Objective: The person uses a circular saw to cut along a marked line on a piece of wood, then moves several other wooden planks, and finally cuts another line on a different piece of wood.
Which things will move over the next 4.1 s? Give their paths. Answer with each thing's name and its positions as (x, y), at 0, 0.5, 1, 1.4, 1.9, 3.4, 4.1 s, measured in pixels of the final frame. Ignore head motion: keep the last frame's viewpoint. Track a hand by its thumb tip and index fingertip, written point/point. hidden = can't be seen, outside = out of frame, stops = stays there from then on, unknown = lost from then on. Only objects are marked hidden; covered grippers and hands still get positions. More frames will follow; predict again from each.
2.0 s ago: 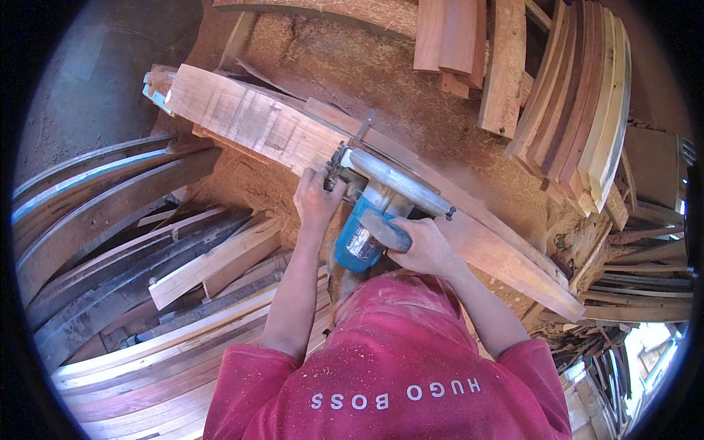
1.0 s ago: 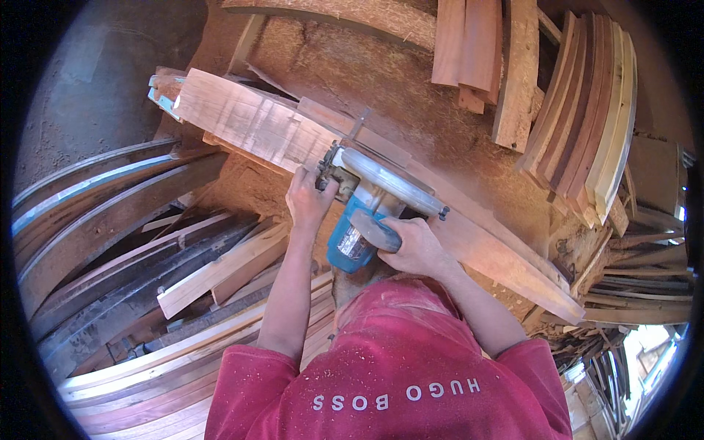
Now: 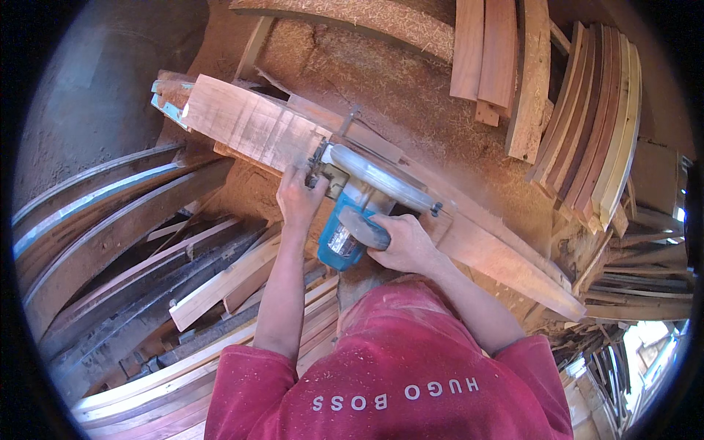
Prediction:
blue and silver circular saw: (362, 198) (344, 190) (326, 181) (314, 176) (299, 167) (258, 147) (236, 140)
left hand: (321, 179)/(311, 170) (304, 171)/(295, 163) (289, 162)/(280, 156) (276, 156)/(268, 150) (264, 150)/(257, 144) (229, 134)/(224, 132) (214, 128)/(208, 126)
right hand: (372, 249)/(369, 226) (349, 243)/(348, 215) (329, 234)/(328, 207) (314, 224)/(313, 197) (297, 214)/(297, 189) (249, 195)/(254, 167) (222, 182)/(227, 157)

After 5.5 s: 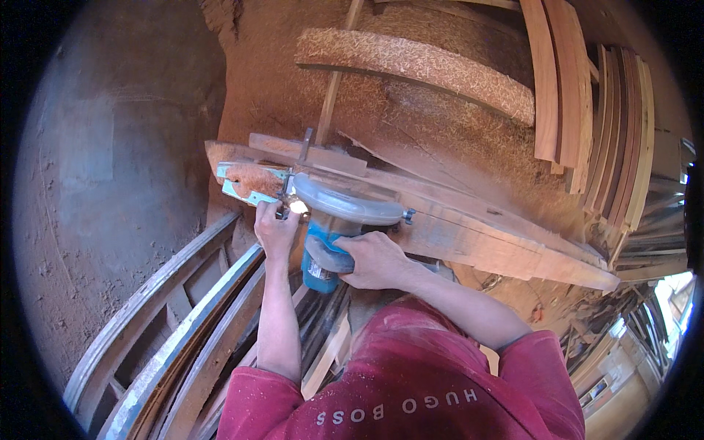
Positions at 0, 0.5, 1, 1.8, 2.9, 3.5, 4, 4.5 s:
blue and silver circular saw: (333, 222) (314, 219) (244, 208) (594, 322) (511, 314) (510, 310) (512, 316) (520, 324)
thick pale wooden plank: (431, 229) (431, 229) (431, 229) (431, 229) (598, 317) (517, 237) (471, 221) (485, 229)
left hand: (293, 208)/(282, 205) (273, 204)/(265, 201) (207, 200)/(197, 199) (446, 272)/(442, 254) (591, 370)/(644, 320) (489, 392)/(516, 313) (383, 208)/(374, 185) (498, 266)/(528, 232)
right hand: (343, 272)/(339, 251) (319, 268)/(320, 247) (249, 249)/(249, 232) (575, 355)/(581, 351) (512, 318)/(514, 316) (508, 312)/(509, 314) (505, 314)/(509, 314) (517, 331)/(525, 323)

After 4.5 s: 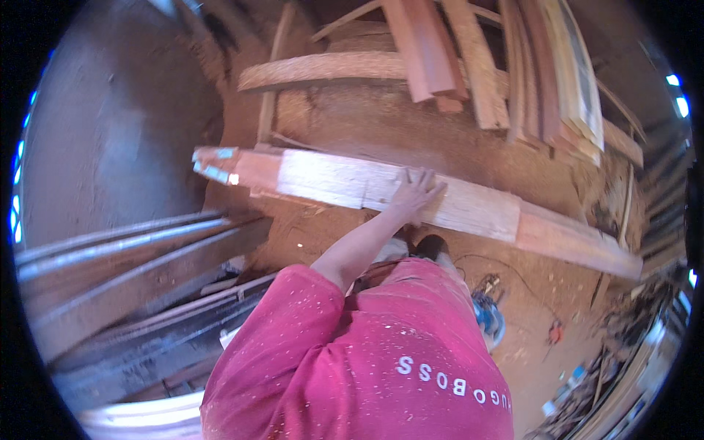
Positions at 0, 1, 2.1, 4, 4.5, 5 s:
blue and silver circular saw: (486, 315) (518, 239) (511, 220) (468, 227) (462, 224) (450, 221)
thick pale wooden plank: (396, 191) (335, 184) (323, 191) (336, 195) stops
left hand: (416, 227)/(440, 182) (383, 217)/(377, 186) (413, 181)/(408, 169) (429, 220)/(421, 222) (423, 219)/(415, 220) (411, 217)/(403, 218)
right hand: (483, 323)/(494, 313) (528, 278)/(533, 258) (520, 258)/(520, 235) (490, 256)/(482, 239) (485, 254)/(478, 239) (472, 252)/(463, 235)

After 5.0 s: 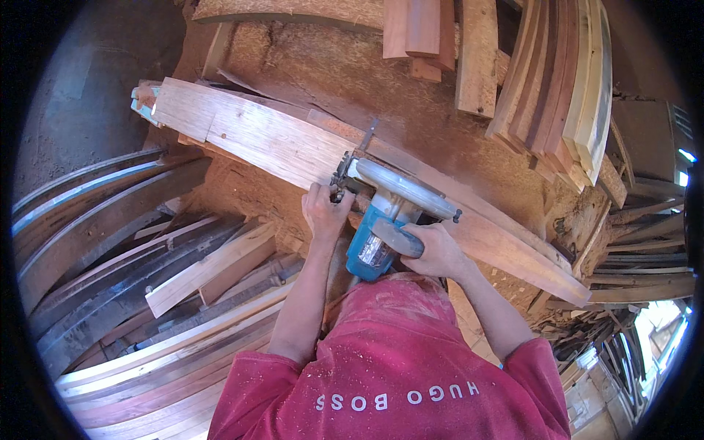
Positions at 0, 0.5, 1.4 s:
blue and silver circular saw: (389, 211) (368, 201) (326, 182)
left hand: (346, 192)/(336, 192) (326, 184)/(316, 183) (288, 167)/(279, 168)
right hand: (405, 258)/(400, 235) (381, 251)/(376, 226) (330, 230)/(329, 204)

